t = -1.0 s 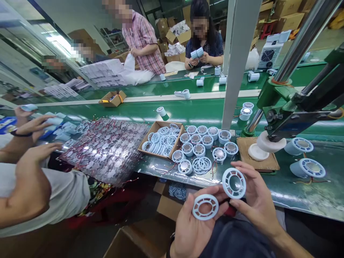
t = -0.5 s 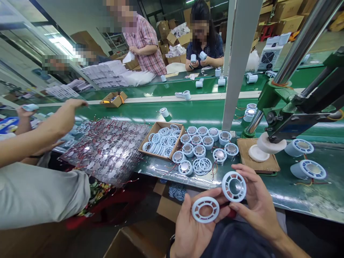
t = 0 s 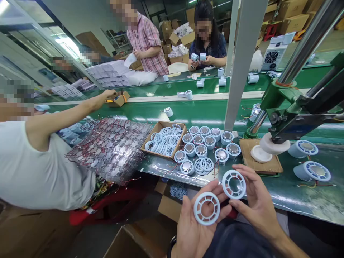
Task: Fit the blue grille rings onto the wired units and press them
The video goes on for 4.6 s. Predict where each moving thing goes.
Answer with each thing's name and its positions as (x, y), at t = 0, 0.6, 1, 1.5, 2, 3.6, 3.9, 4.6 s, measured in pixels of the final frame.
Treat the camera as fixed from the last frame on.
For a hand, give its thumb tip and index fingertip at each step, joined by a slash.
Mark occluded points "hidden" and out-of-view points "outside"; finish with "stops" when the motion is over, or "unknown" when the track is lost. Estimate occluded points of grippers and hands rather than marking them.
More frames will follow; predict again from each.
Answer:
blue grille ring: (207, 209) (205, 203) (202, 203) (204, 203) (216, 193) (215, 168) stops
blue grille ring: (234, 184) (233, 185) (234, 184) (234, 185) (242, 188) (233, 175) (233, 177) (233, 179)
blue cylindrical wired unit: hidden hidden hidden hidden hidden hidden (298, 145) (306, 163)
left hand: (186, 190)/(216, 182) (199, 191)/(211, 182) (204, 190)/(208, 191) (199, 184)/(210, 189) (220, 186)/(218, 182) (231, 170)/(238, 170) (234, 180)/(240, 173) (231, 186)/(238, 171)
right hand: (230, 196)/(236, 173) (229, 195)/(235, 173) (230, 195)/(236, 173) (230, 195)/(236, 174) (241, 193)/(243, 178) unknown

